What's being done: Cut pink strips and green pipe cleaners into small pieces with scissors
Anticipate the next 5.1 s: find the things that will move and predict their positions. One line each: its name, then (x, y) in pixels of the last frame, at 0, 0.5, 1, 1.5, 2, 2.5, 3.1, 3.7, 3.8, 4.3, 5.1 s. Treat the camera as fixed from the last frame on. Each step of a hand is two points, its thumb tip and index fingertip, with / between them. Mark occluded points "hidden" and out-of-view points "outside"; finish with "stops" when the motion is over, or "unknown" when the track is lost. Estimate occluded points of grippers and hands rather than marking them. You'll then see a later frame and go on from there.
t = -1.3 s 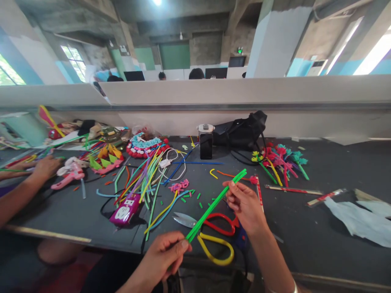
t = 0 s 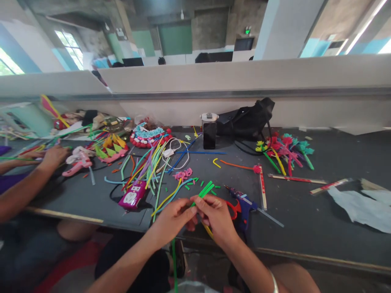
bunch of green pipe cleaners: (199, 197) (198, 201) (197, 208) (197, 213) (180, 242) (181, 245) (181, 247) (171, 240) (169, 239) (163, 241) (173, 238)
scissors with red and yellow handles: (211, 227) (211, 227) (211, 227) (211, 227) (211, 227) (211, 227) (211, 227) (211, 227) (211, 227) (200, 219) (210, 235)
left hand: (197, 210)/(196, 214) (199, 206)/(198, 215) (195, 212)/(196, 218) (196, 212)/(194, 220) (202, 210)/(200, 218) (205, 212)/(204, 219) (206, 211)/(204, 219) (191, 204)/(192, 210) (187, 203)/(188, 210) (178, 204)/(181, 210) (194, 199)/(195, 205)
right hand: (197, 198)/(193, 202) (211, 189)/(207, 191) (215, 188)/(214, 192) (205, 203)/(205, 209) (208, 211)/(205, 205) (210, 211)/(208, 210) (214, 212)/(209, 202) (212, 224)/(210, 208) (213, 228)/(210, 210) (223, 224)/(212, 206) (213, 247)/(210, 226)

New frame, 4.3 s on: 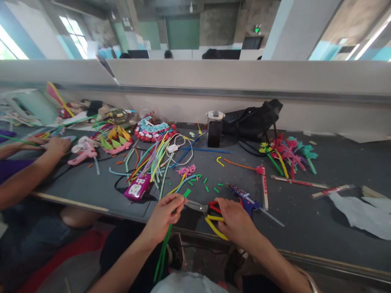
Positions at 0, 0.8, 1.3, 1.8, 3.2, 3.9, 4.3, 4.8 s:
bunch of green pipe cleaners: (169, 230) (180, 228) (183, 234) (185, 232) (185, 233) (193, 262) (184, 255) (187, 237)
scissors with red and yellow handles: (208, 212) (225, 225) (227, 226) (231, 225) (229, 224) (241, 234) (244, 225) (235, 236)
left hand: (184, 197)/(186, 203) (201, 193)/(201, 199) (210, 202)/(209, 209) (212, 204)/(210, 210) (215, 202)/(211, 208) (221, 241)/(222, 251) (218, 234)/(212, 241) (212, 205)/(211, 213)
right hand: (225, 219)/(215, 202) (218, 239)/(214, 219) (215, 239)/(214, 226) (217, 237)/(215, 226) (216, 225)/(216, 227) (222, 238)/(223, 221) (226, 230)/(229, 216) (225, 240)/(218, 228)

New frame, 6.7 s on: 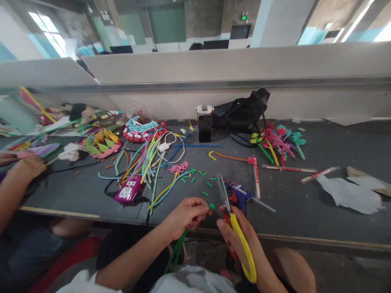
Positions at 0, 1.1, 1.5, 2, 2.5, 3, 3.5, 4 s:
bunch of green pipe cleaners: (184, 234) (177, 236) (175, 236) (176, 232) (180, 237) (181, 237) (182, 232) (181, 231)
scissors with red and yellow handles: (231, 216) (232, 217) (230, 222) (233, 225) (224, 230) (224, 228) (221, 221) (228, 215)
left hand: (211, 207)/(210, 214) (201, 202)/(202, 210) (202, 202)/(203, 211) (199, 199)/(200, 205) (205, 205)/(207, 208) (208, 205)/(210, 210) (208, 201)/(208, 206) (206, 199)/(204, 206)
right hand: (218, 219)/(221, 211) (219, 219)/(220, 210) (218, 226)/(217, 212) (225, 227)/(220, 218) (214, 236)/(212, 225) (215, 233)/(213, 224) (213, 225)/(212, 219) (218, 218)/(218, 213)

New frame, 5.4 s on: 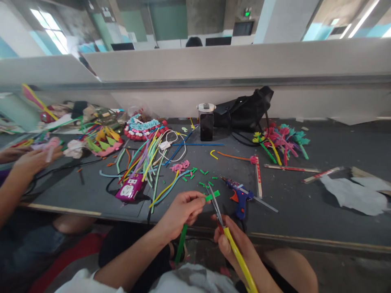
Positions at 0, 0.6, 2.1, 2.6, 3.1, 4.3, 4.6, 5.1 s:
scissors with red and yellow handles: (225, 228) (224, 226) (224, 224) (223, 217) (234, 213) (224, 228) (224, 226) (223, 221)
left hand: (207, 198)/(207, 203) (210, 202)/(209, 204) (207, 201)/(207, 201) (207, 197)/(208, 199) (212, 209)/(208, 215) (207, 196)/(207, 201) stops
right hand: (218, 234)/(212, 220) (218, 234)/(212, 223) (220, 229)/(213, 221) (217, 219)/(211, 219) (220, 216)/(222, 205) (215, 233)/(212, 220) (215, 229)/(213, 221) (215, 223)/(212, 222)

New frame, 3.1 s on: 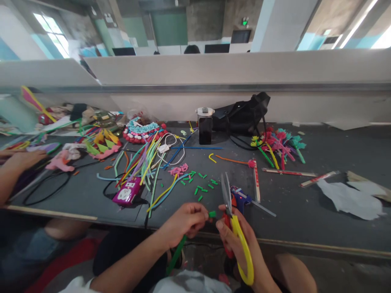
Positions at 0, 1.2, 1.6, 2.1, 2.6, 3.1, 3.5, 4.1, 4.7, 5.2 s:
bunch of green pipe cleaners: (183, 242) (181, 233) (182, 234) (183, 233) (181, 236) (215, 234) (174, 232) (178, 235) (180, 236) (181, 234)
scissors with red and yellow handles: (232, 217) (222, 233) (223, 231) (221, 226) (228, 226) (236, 226) (229, 227) (221, 233) (221, 232) (219, 227)
left hand: (211, 214)/(207, 219) (206, 201)/(205, 205) (208, 203)/(206, 207) (207, 202)/(206, 206) (207, 207)/(204, 212) (219, 234)/(213, 238) (199, 199)/(199, 205) (207, 202)/(204, 209) stops
right hand: (218, 221)/(221, 209) (213, 238)/(210, 225) (214, 235)/(212, 226) (213, 228)/(211, 227) unknown

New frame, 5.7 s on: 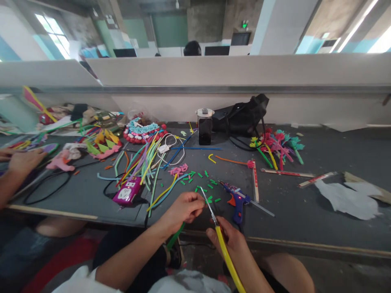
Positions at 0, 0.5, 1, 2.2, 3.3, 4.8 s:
bunch of green pipe cleaners: (178, 232) (175, 230) hidden (174, 235) (178, 238) (176, 259)
scissors with red and yellow handles: (218, 226) (223, 222) (229, 223) (226, 231) (220, 232) (228, 233)
left hand: (208, 203)/(203, 207) (206, 203)/(202, 208) (220, 236)/(214, 243) (201, 200)/(201, 207) (208, 207)/(205, 211) (216, 235)/(211, 242)
right hand: (208, 229)/(209, 224) (212, 226)/(212, 216) (215, 224)/(216, 211) (218, 234)/(212, 219) (211, 235)/(208, 229) (220, 228)/(216, 218)

